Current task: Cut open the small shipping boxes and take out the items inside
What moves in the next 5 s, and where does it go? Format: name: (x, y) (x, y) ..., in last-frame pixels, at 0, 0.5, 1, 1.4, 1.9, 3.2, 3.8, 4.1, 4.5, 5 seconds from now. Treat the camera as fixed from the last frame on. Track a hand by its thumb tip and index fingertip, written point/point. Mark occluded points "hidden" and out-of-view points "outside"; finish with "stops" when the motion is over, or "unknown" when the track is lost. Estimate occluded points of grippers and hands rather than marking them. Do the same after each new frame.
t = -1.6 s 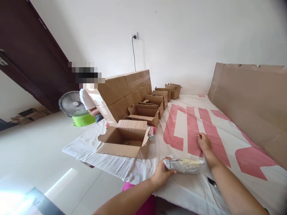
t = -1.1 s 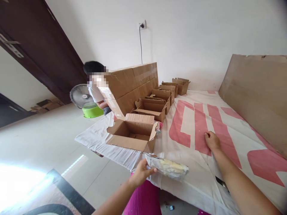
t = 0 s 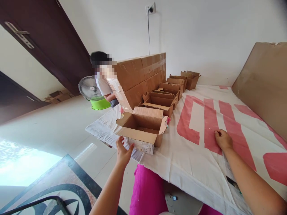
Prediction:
left hand: (134, 143)/(124, 136) (139, 133)/(137, 125) (141, 131)/(137, 126) (140, 131)/(138, 128) (138, 132)/(138, 129) (139, 128)/(135, 126) (135, 126)/(135, 126) (133, 126)/(134, 125) (135, 126)/(135, 126) (136, 125)/(134, 125)
right hand: (216, 132)/(214, 132) (216, 132)/(215, 132) (215, 132)/(215, 133) (198, 117)/(198, 117) (142, 132)/(140, 129) (143, 128)/(139, 121) stops

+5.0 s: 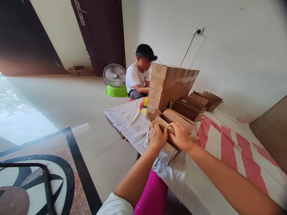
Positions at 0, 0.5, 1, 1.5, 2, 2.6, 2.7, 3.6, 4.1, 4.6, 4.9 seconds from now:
small open cardboard box: (172, 130) (173, 130) (175, 130) (176, 130) (177, 131) (176, 133) stops
left hand: (164, 128)/(162, 127) (163, 129)/(163, 128) (170, 128)/(166, 128) (168, 128)/(166, 128) (169, 122)/(174, 117) (170, 124)/(172, 126) (169, 124)/(172, 125) (167, 126)/(172, 127) stops
right hand: (171, 133)/(168, 126) (171, 134)/(169, 127) (173, 133)/(170, 126) (171, 127)/(171, 128) (173, 130)/(173, 128) (176, 131)/(174, 130) (180, 130)/(178, 129) (193, 136)/(191, 139) (176, 136)/(175, 137) (176, 138)/(175, 140) (177, 136)/(175, 136)

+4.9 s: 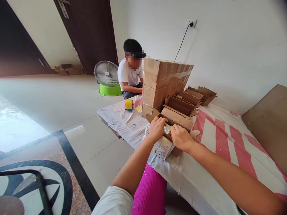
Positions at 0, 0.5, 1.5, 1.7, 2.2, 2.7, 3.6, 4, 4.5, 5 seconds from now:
small open cardboard box: (171, 130) (172, 131) (173, 131) (175, 131) (171, 135) (171, 135) stops
left hand: (163, 123)/(167, 123) (163, 123)/(167, 123) (163, 123)/(167, 123) (163, 124)/(166, 124) (163, 133)/(163, 135) (167, 129)/(167, 124) stops
right hand: (173, 132)/(171, 132) (177, 126)/(177, 127) (175, 129)/(175, 127) (193, 113)/(191, 111) (189, 130)/(183, 131) (185, 136)/(181, 138) (173, 119)/(172, 121) (174, 123)/(175, 126) (171, 129)/(170, 124) (171, 129)/(170, 126)

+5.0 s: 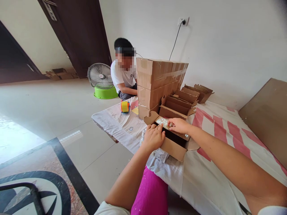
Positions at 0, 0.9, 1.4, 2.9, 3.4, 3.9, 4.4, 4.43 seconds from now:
small open cardboard box: (171, 138) (170, 137) (170, 138) (172, 140) (175, 141) stops
right hand: (169, 130)/(168, 127) (167, 119)/(167, 120) (167, 118)/(166, 119) (169, 126)/(168, 127) (172, 129)/(172, 131) (169, 126)/(169, 128) (171, 130)/(170, 133) (171, 130)/(170, 133)

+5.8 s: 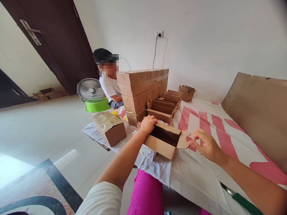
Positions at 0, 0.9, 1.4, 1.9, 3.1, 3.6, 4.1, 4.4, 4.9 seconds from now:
bundle of white and yellow sachets: (147, 152) (147, 152) (147, 152) (147, 152) (147, 152) (147, 152) (147, 152) (156, 143) (158, 127)
small open cardboard box: (162, 138) (164, 136) (154, 132) (161, 125) (164, 121) (159, 119) (162, 118) stops
left hand: (153, 123)/(157, 124) (164, 127)/(166, 120) (140, 125)/(136, 125) unknown
right hand: (190, 140)/(195, 143) (176, 165)/(178, 153) (168, 149)/(168, 143) (173, 140)/(171, 132) (174, 134)/(172, 131) (168, 131)/(168, 128) (173, 137)/(173, 137) (175, 147)/(174, 146) (177, 148)/(175, 141)

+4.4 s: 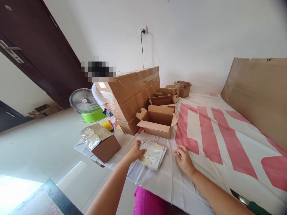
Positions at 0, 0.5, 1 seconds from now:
bundle of white and yellow sachets: (152, 154) (152, 135) (149, 134)
left hand: (147, 149)/(142, 144) (148, 133)/(142, 129) (147, 137)/(141, 134)
right hand: (175, 153)/(174, 152) (178, 154)/(174, 146) (186, 115)/(186, 114)

